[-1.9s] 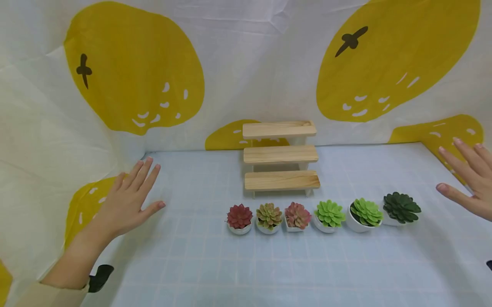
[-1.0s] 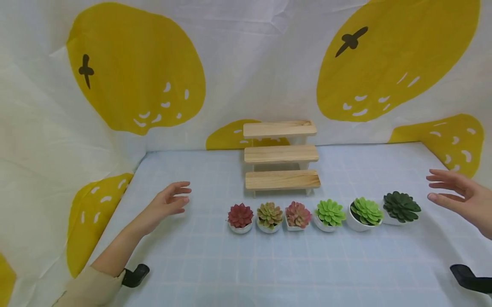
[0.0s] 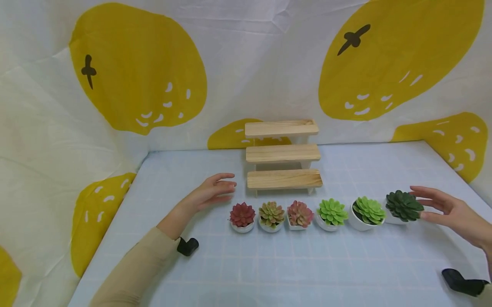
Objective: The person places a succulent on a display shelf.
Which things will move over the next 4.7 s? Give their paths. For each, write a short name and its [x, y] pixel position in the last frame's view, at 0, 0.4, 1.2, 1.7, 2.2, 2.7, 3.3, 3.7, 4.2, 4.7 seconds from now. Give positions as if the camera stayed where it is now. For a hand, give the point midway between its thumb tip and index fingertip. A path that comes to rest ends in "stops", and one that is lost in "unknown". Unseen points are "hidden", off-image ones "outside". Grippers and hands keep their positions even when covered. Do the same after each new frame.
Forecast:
dark green succulent in square white pot: [402, 207] [402, 207] [402, 207] [402, 208] [409, 197] [407, 171] [375, 141] [355, 130] [322, 116] hidden
left hand: [231, 182] [242, 180] [248, 179] stops
right hand: [415, 199] [410, 202] [402, 209] [404, 213] [411, 199] [408, 174] [378, 146] [355, 134] [321, 120] unknown

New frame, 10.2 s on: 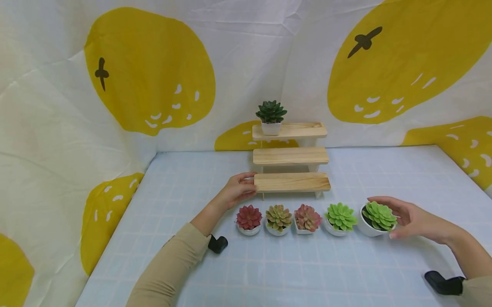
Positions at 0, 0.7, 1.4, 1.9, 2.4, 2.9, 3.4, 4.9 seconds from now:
light green succulent in tall round white pot: [377, 218] [375, 218] [379, 188] [370, 159] [355, 138] [340, 127] [323, 121] [303, 115]
right hand: [380, 216] [378, 216] [384, 186] [375, 158] [357, 135] [340, 125] [323, 117] [304, 113]

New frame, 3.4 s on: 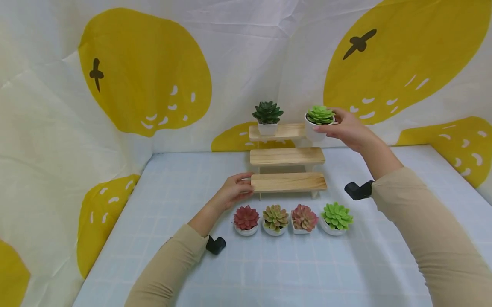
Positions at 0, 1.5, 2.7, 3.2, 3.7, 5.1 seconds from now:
light green succulent in tall round white pot: [319, 122] [300, 116] stops
right hand: [319, 118] [301, 114] [320, 108] [330, 115] [341, 129] [350, 201]

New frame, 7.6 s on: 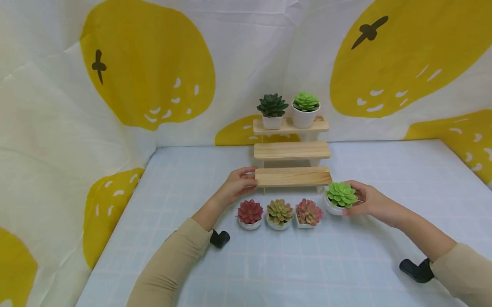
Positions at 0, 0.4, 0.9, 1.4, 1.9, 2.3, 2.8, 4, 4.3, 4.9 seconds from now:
bright green succulent in shallow round white pot: [340, 198] [333, 175] [317, 159] [302, 149] [286, 143] [280, 142] stops
right hand: [341, 201] [334, 178] [318, 160] [302, 151] [286, 146] [281, 144] [280, 143] [296, 141] [307, 143] [322, 157]

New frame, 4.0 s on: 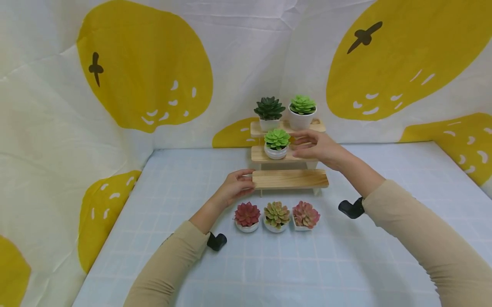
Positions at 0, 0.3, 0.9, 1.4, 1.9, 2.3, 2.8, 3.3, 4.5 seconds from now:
right hand: [293, 143] [304, 146] [319, 160] [320, 188] [315, 209] [309, 217] [306, 220] [307, 220] [307, 213]

